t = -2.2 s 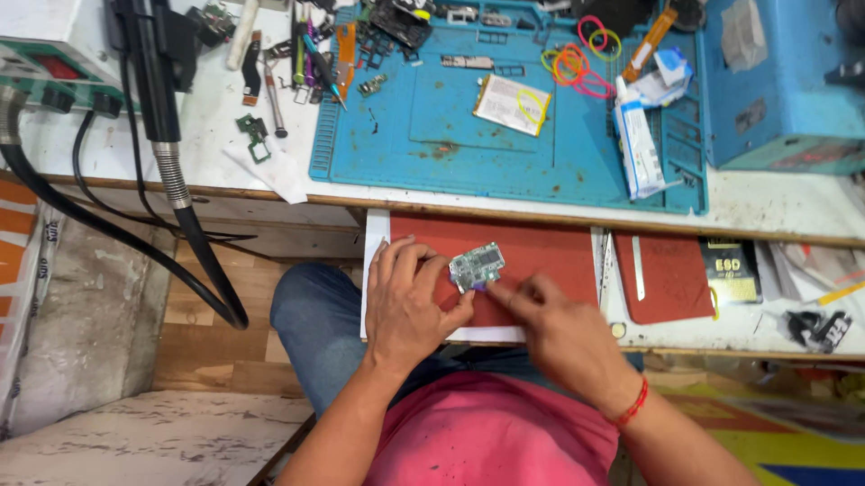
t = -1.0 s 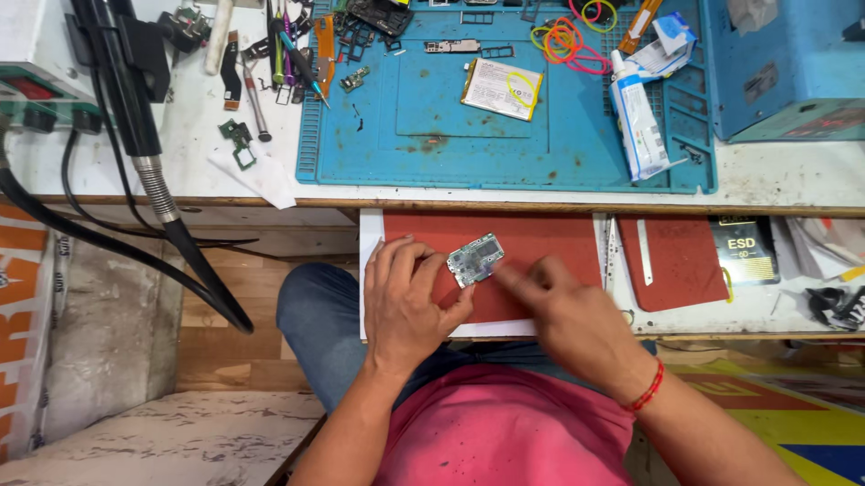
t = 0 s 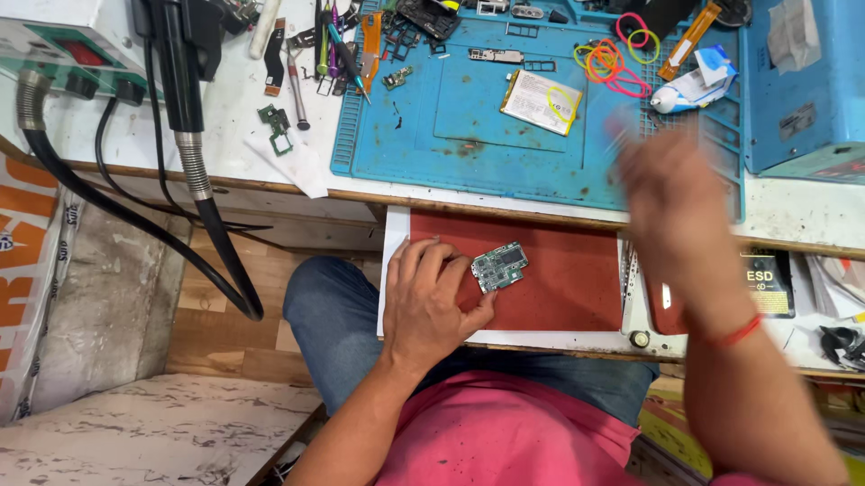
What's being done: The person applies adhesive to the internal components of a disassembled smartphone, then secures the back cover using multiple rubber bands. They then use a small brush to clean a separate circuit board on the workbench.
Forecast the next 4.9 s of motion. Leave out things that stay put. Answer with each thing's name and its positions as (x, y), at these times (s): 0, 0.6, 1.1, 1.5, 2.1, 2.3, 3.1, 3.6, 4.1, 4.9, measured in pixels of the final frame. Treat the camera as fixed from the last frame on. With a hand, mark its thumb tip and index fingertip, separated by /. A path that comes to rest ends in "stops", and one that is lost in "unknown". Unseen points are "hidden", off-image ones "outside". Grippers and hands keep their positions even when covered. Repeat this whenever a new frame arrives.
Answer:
small purple-handled brush: (622, 135) (498, 291) (525, 251) (519, 268) (501, 287) (507, 282) (524, 257) (509, 252) (553, 277) (607, 336)
left hand: (488, 296)/(466, 265) (496, 295)/(469, 261) (494, 291)/(469, 260) (493, 293)/(470, 258) (495, 292)/(474, 255) (494, 294)/(475, 255) (495, 291)/(477, 253) (495, 291)/(473, 254) (446, 256)/(425, 254) (433, 329)/(385, 295)
right hand: (613, 176)/(614, 168) (556, 315)/(514, 271) (558, 307)/(521, 264) (554, 305)/(521, 269) (558, 309)/(524, 269) (557, 306)/(525, 265) (560, 310)/(525, 264) (558, 307)/(516, 260) (567, 315)/(561, 277) (607, 364)/(599, 322)

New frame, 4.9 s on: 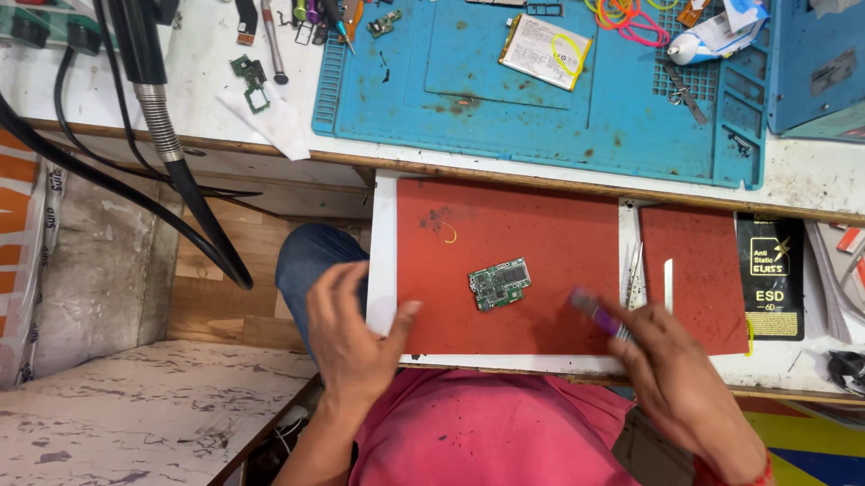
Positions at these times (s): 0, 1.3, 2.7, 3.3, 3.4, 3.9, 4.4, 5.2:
small purple-handled brush: (605, 320) (514, 260) (507, 278) (506, 288) (512, 278) (513, 264) (491, 285) (533, 252)
small green circuit board: (499, 283) (507, 271) (506, 267) (506, 269) (501, 269) (499, 272) (507, 263) (503, 264)
left hand: (424, 308)/(374, 271) (494, 298)/(469, 254) (495, 311)/(455, 236) (491, 300)/(466, 252) (491, 299)/(463, 253) (491, 296)/(464, 253) (494, 294)/(473, 247) (493, 293)/(469, 249)
right hand: (604, 348)/(598, 305) (554, 324)/(515, 276) (557, 321)/(520, 274) (560, 320)/(524, 269) (555, 324)/(516, 274) (553, 327)/(511, 276) (551, 321)/(513, 270) (568, 324)/(525, 267)

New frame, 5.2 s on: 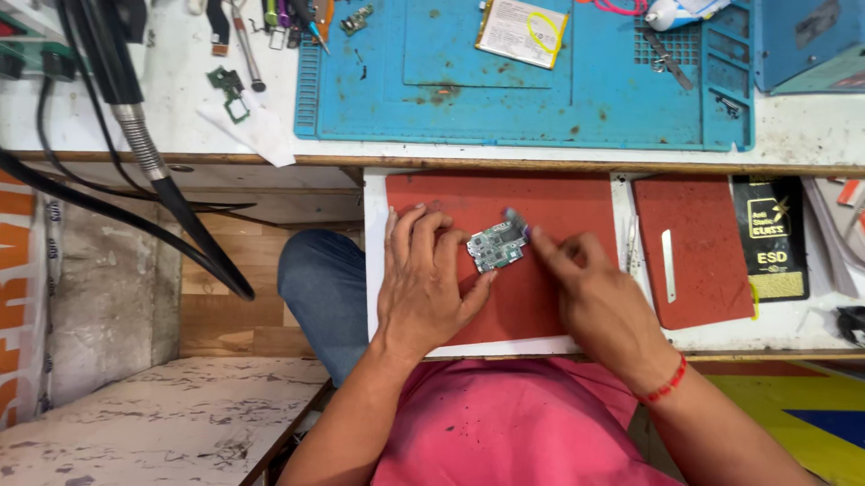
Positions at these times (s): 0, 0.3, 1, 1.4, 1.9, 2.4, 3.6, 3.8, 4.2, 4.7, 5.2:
small purple-handled brush: (526, 231) (508, 260) (494, 266) (518, 225) (510, 237) (510, 246) (491, 262) (511, 241) (517, 216) (516, 227) (503, 226)
left hand: (488, 276)/(460, 233) (486, 280)/(460, 237) (487, 273)/(459, 229) (486, 278)/(459, 236) (489, 276)/(463, 236) (488, 279)/(462, 238) (480, 275)/(458, 234) (481, 272)/(458, 234) (484, 271)/(461, 232) (490, 276)/(460, 208) (487, 277)/(462, 212)
right hand: (566, 301)/(519, 247) (562, 295)/(518, 246) (563, 295)/(514, 239) (560, 295)/(516, 248) (557, 290)/(513, 243) (555, 289)/(513, 237) (554, 290)/(506, 233) (560, 292)/(512, 237) (555, 285)/(511, 238) (551, 296)/(514, 249) (546, 292)/(503, 246)

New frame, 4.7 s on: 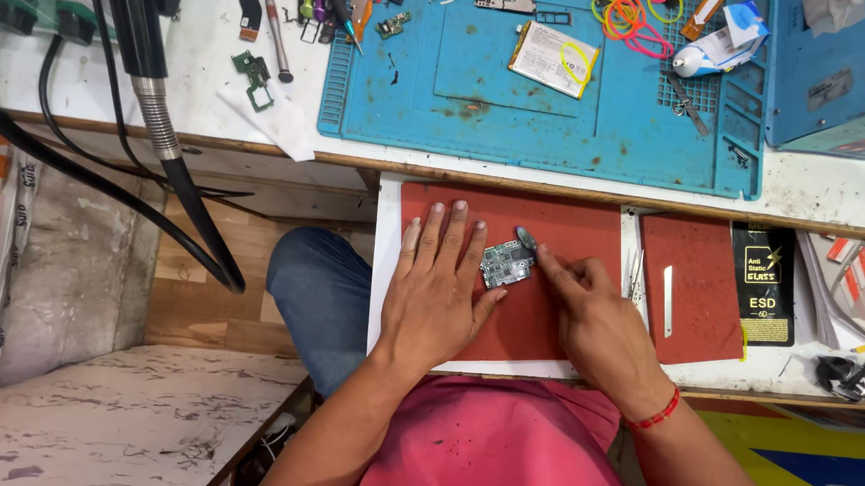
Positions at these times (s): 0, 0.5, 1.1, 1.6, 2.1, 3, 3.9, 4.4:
small purple-handled brush: (532, 246) (520, 243) (529, 263) (538, 241) (540, 243) (529, 259) (506, 269) (512, 260)
left hand: (503, 292)/(480, 222) (501, 292)/(482, 226) (496, 289)/(480, 247) stops

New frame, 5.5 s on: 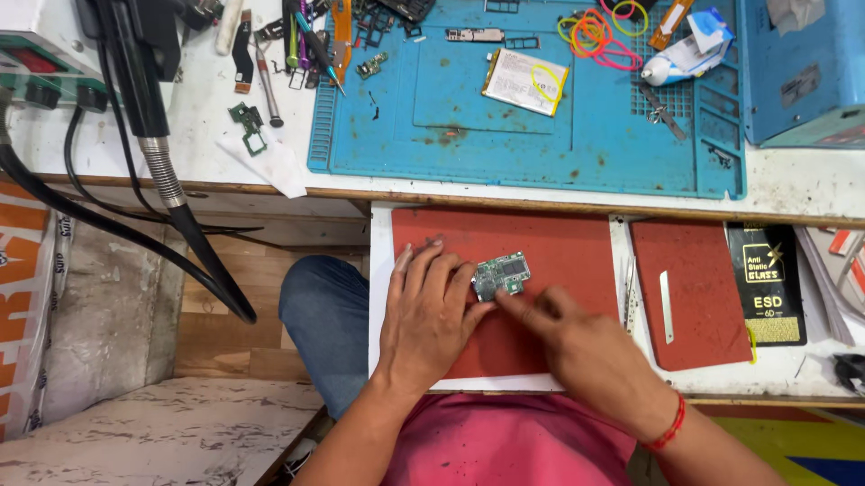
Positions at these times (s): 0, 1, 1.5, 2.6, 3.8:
small purple-handled brush: (495, 293) (508, 288) (517, 284) (499, 304) (511, 257)

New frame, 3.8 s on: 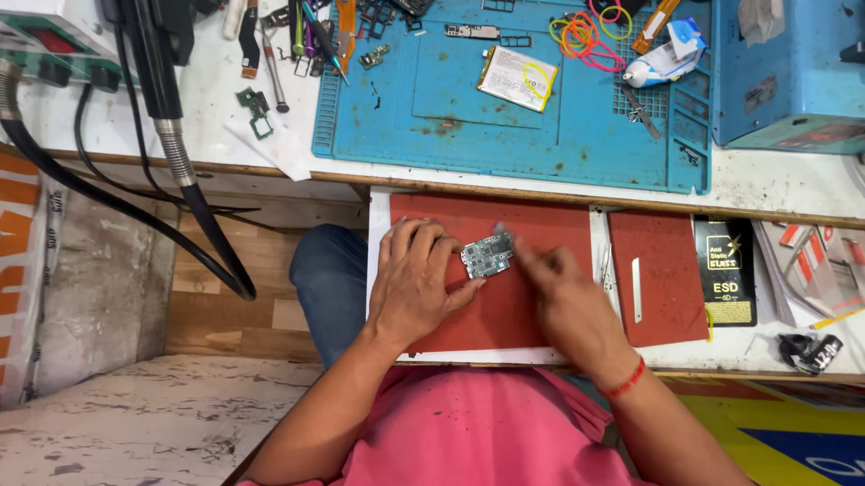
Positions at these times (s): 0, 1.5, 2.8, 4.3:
small purple-handled brush: (510, 239) (509, 274) (490, 277) (510, 244)
small green circuit board: (488, 255) (491, 288) (498, 257) (490, 252)
left hand: (480, 286)/(458, 246) (483, 311)/(462, 275) (484, 288)/(464, 248) (480, 279)/(464, 245)

